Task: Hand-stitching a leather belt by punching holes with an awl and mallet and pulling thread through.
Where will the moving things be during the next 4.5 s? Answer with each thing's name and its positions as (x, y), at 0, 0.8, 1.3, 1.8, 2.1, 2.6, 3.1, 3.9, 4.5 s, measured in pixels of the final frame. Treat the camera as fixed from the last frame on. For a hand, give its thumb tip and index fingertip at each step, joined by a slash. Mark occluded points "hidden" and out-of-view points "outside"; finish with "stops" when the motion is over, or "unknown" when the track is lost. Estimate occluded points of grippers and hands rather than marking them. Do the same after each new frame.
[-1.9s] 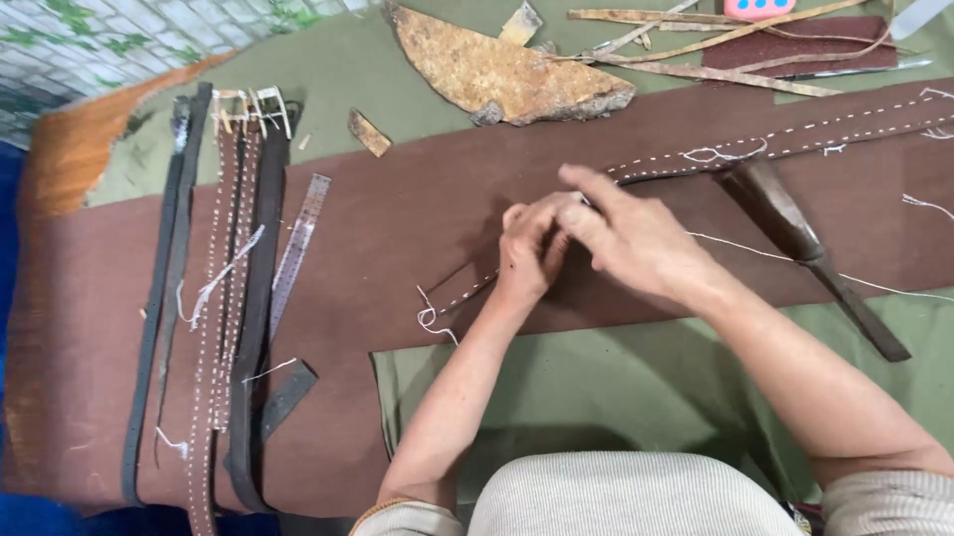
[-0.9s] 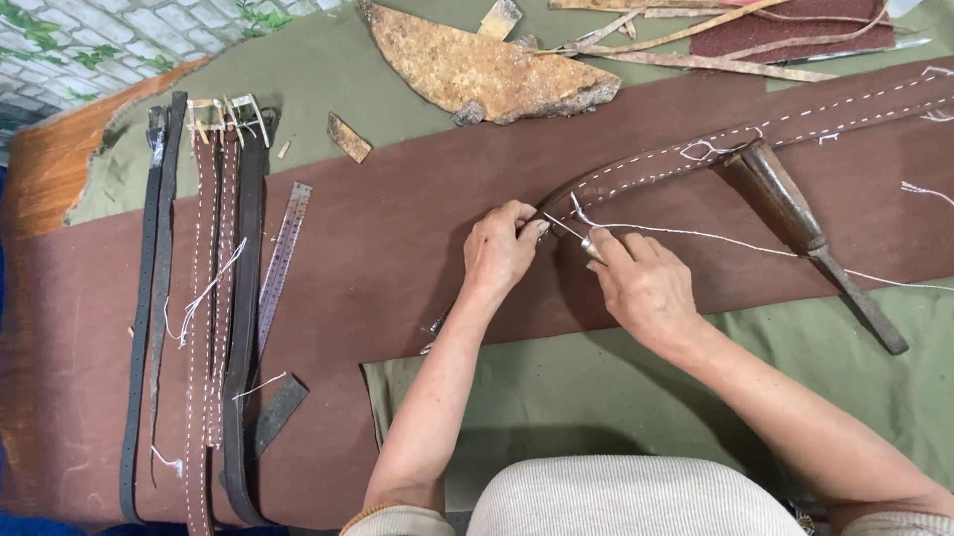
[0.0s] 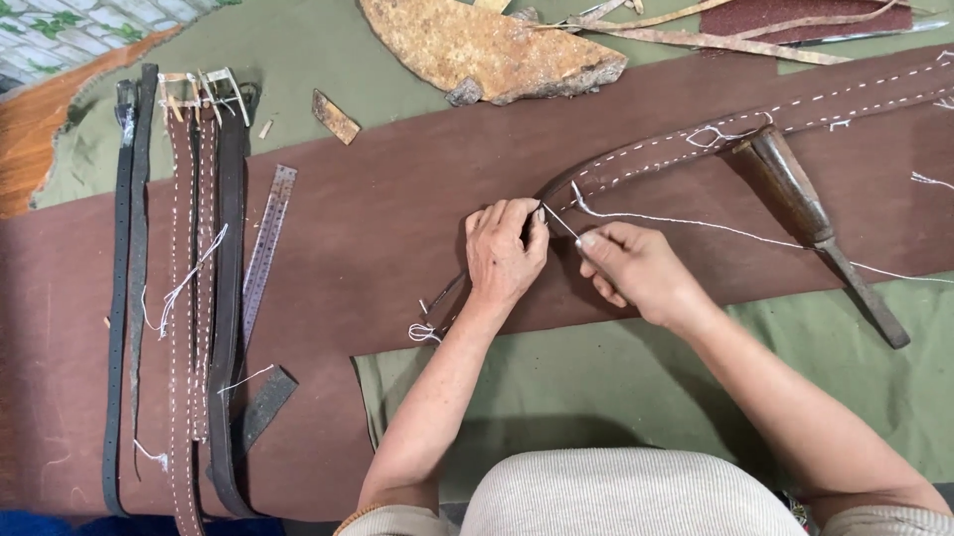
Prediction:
wooden-handled awl: (586, 247) (603, 264) (591, 250) (586, 248) (585, 247) (569, 226) (553, 212) (525, 188) (533, 190)
dark chisel-shaped mallet: (805, 220) (805, 220) (805, 220) (805, 220) (805, 220) (805, 220) (805, 220) (701, 165) (618, 126)
brown leather belt with white stitching: (668, 149) (657, 157) (642, 157) (634, 157) (632, 158) (620, 162) (604, 172) (546, 222) (546, 222)
left hand: (537, 215)/(536, 211) (524, 220)/(529, 207) (519, 222)/(525, 206) (520, 224)/(527, 208) (520, 222)/(527, 206) (523, 227)/(523, 213) (538, 231)/(512, 226) (543, 207)/(530, 181) (544, 209)/(537, 214)
right hand: (584, 238)/(585, 244) (607, 276)/(603, 254) (591, 259)/(587, 240) (585, 256)/(580, 239) (587, 257)/(580, 239) (580, 236)/(585, 240) (477, 186)/(487, 187) (692, 194)/(728, 120) (493, 196)/(475, 110)

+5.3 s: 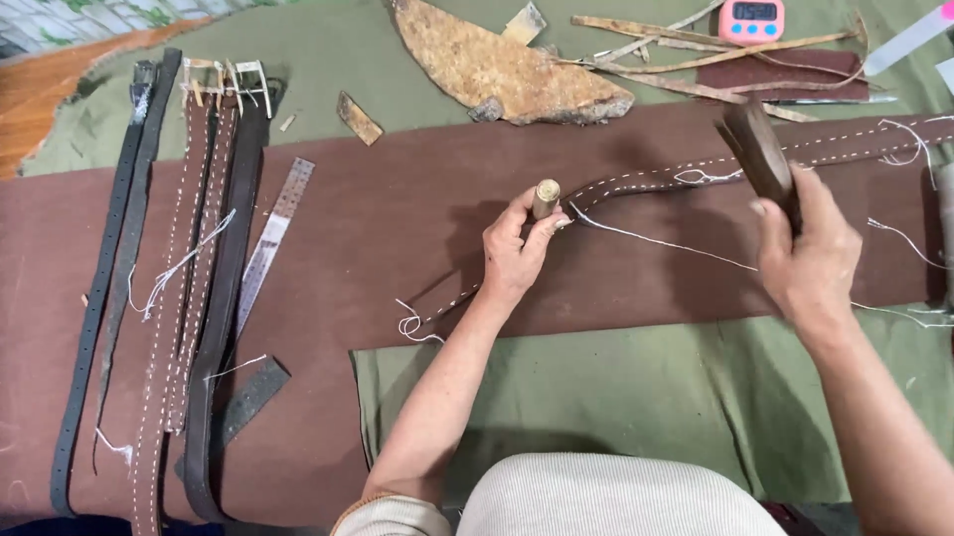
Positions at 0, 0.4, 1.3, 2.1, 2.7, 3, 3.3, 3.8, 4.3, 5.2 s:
wooden-handled awl: (544, 201) (561, 218) (590, 263) (596, 268) (582, 231) (587, 228) (577, 244) (580, 244) (582, 239) (570, 242)
dark chisel-shaped mallet: (781, 197) (804, 237) stops
brown leather belt with white stitching: (662, 177) (662, 177) (717, 171) (715, 167) (707, 150) (693, 146) (691, 139) (681, 150) (650, 159) (667, 154)
left hand: (557, 217)/(547, 192) (576, 231)/(560, 209) (535, 236)/(525, 232) (540, 238)/(538, 230) (532, 199)/(534, 191) (534, 204)/(532, 196) (535, 205)/(535, 199) stops
right hand: (766, 204)/(789, 167) (613, 237)/(620, 186) (599, 263)/(583, 269) (596, 278)/(594, 265) (582, 232)/(577, 233) (585, 245)/(593, 226) (576, 230)/(563, 245) (582, 240)/(572, 256) (576, 256)/(592, 233) (564, 256)/(579, 243)

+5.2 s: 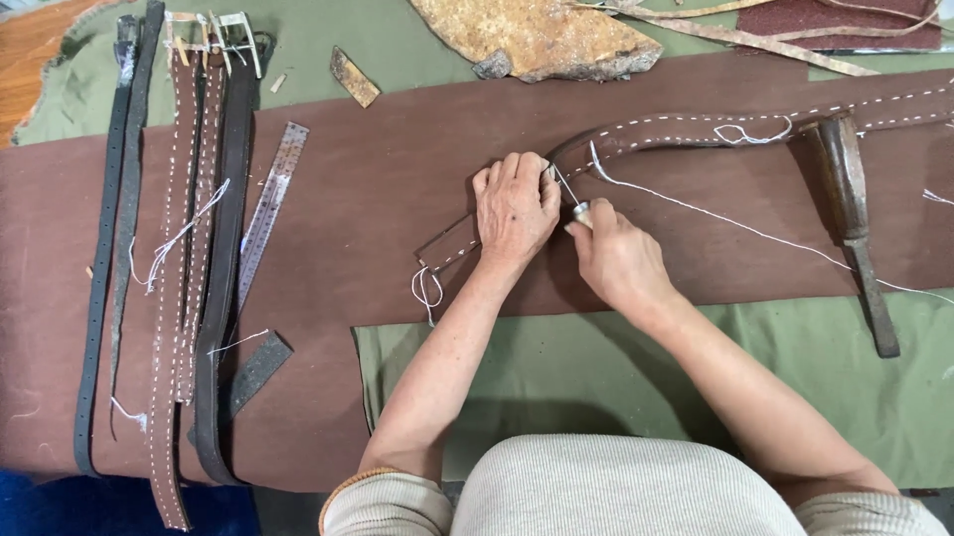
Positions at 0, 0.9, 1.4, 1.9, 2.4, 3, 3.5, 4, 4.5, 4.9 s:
wooden-handled awl: (583, 214) (597, 211) (601, 241) (605, 214) (598, 204) (599, 200) (581, 182) (563, 163) (544, 144) (550, 146)
dark chisel-shaped mallet: (850, 214) (850, 214) (850, 214) (850, 214) (850, 214) (850, 214) (850, 214) (850, 214) (846, 207) (686, 165)
left hand: (546, 181)/(541, 175) (545, 180)/(541, 175) (542, 176)/(543, 168) (530, 180)/(533, 177) (528, 179)/(530, 180) (528, 179)/(530, 179) (531, 179)/(530, 167) (536, 167)/(518, 175) (554, 162)/(541, 140) (552, 164)/(543, 134)
right hand: (575, 230)/(593, 215) (590, 233)/(609, 217) (604, 251)/(609, 239) (604, 230)/(612, 216) (598, 218)/(604, 204) (599, 217)/(604, 202) (551, 136)/(565, 153) (493, 115)/(525, 105) (824, 208)/(869, 191) (674, 190)/(697, 114)

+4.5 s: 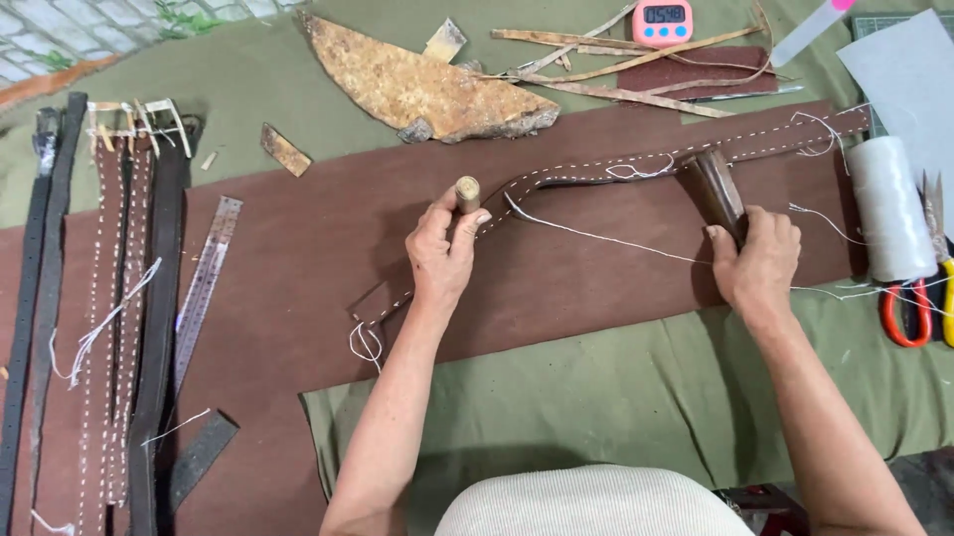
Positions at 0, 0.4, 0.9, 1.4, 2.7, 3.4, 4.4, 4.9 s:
wooden-handled awl: (467, 198) (472, 200) (475, 197) (478, 197) (480, 202) (500, 246) (517, 261) (520, 257)
dark chisel-shaped mallet: (730, 226) (573, 213) (609, 96) (641, 131) (747, 251) stops
left hand: (478, 213)/(464, 194) (476, 215)/(464, 190) (478, 216)/(466, 190) (481, 219)/(470, 199) (483, 221)/(471, 199) (457, 235)/(444, 231) (463, 235)/(459, 231) (468, 237)/(468, 230)
right hand: (714, 228)/(745, 211) (574, 232)/(579, 168) (600, 145)/(597, 95) (603, 202)/(591, 183) (575, 229)/(583, 175) (498, 267)/(507, 261) (516, 276)/(516, 248) (519, 275)/(522, 242)

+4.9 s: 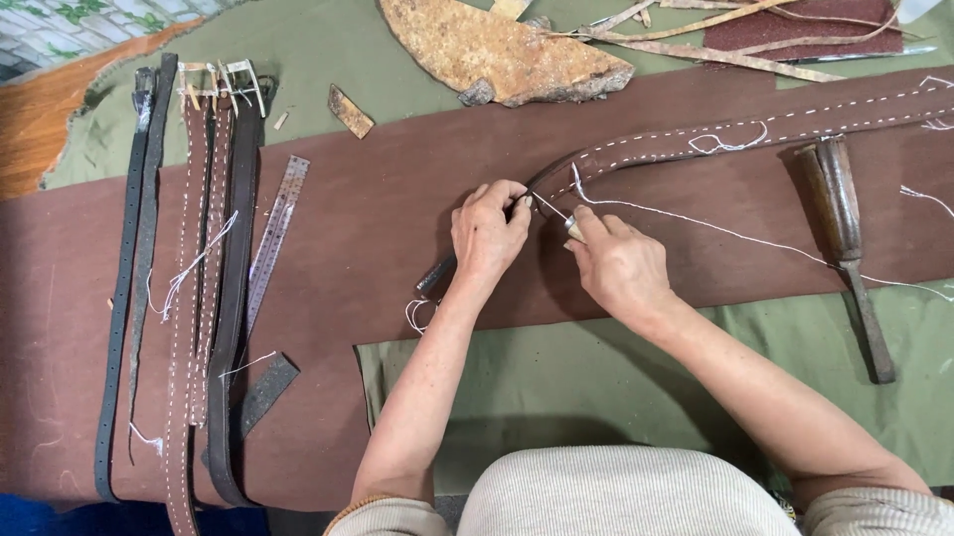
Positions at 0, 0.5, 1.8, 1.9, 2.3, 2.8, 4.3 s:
wooden-handled awl: (575, 229) (572, 233) (568, 232) (574, 247) (633, 253) (592, 236) hidden
brown leather belt with white stitching: (675, 143) (674, 143) (668, 144) (667, 144) (676, 141) (663, 137) (644, 135)
left hand: (523, 206)/(523, 198) (528, 207)/(526, 201) (527, 206)/(524, 203) (527, 207)/(524, 202) (522, 205)/(522, 198) (507, 209)/(510, 207) (507, 209)/(506, 208)
right hand: (573, 248)/(579, 213) (563, 245)/(567, 233) (575, 256)/(573, 226) (569, 261)/(571, 230) (631, 261)/(629, 247) (588, 250)/(589, 226) (529, 192)/(547, 187)

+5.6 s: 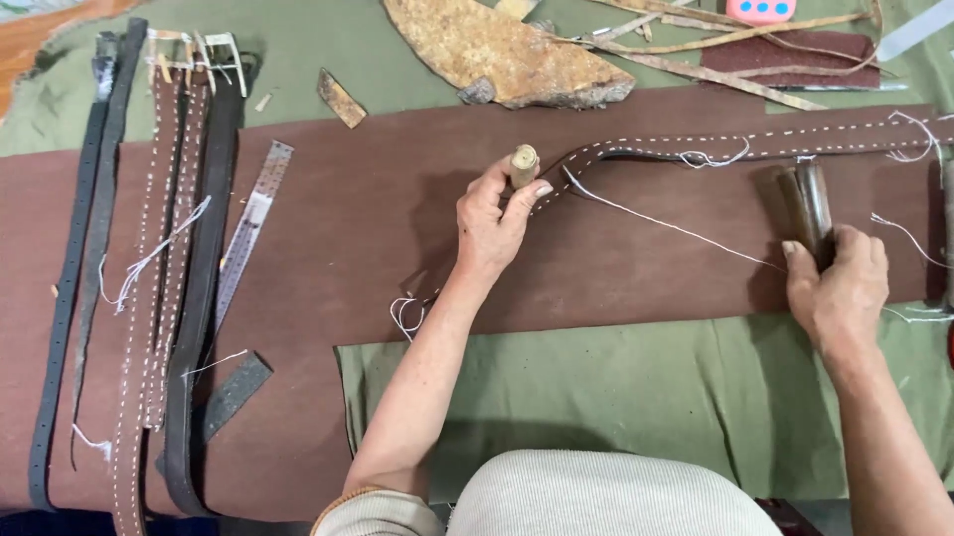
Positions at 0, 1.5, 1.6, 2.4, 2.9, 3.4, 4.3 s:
wooden-handled awl: (523, 167) hidden (514, 159) (548, 215) (569, 248) (571, 240) (571, 259)
dark chisel-shaped mallet: (815, 246) (589, 201) (659, 134) (838, 266) stops
left hand: (540, 184)/(530, 167) (527, 184)/(515, 194) (534, 182)/(526, 172) (559, 227)/(557, 197) (510, 218)/(498, 206) (516, 217)/(513, 210) (523, 216)/(522, 208)
right hand: (792, 246)/(831, 235) (572, 206)/(561, 130) (643, 175)/(655, 102) (570, 212)/(556, 189) (577, 239)/(558, 261) (575, 265)/(586, 236) (571, 241)/(568, 253)

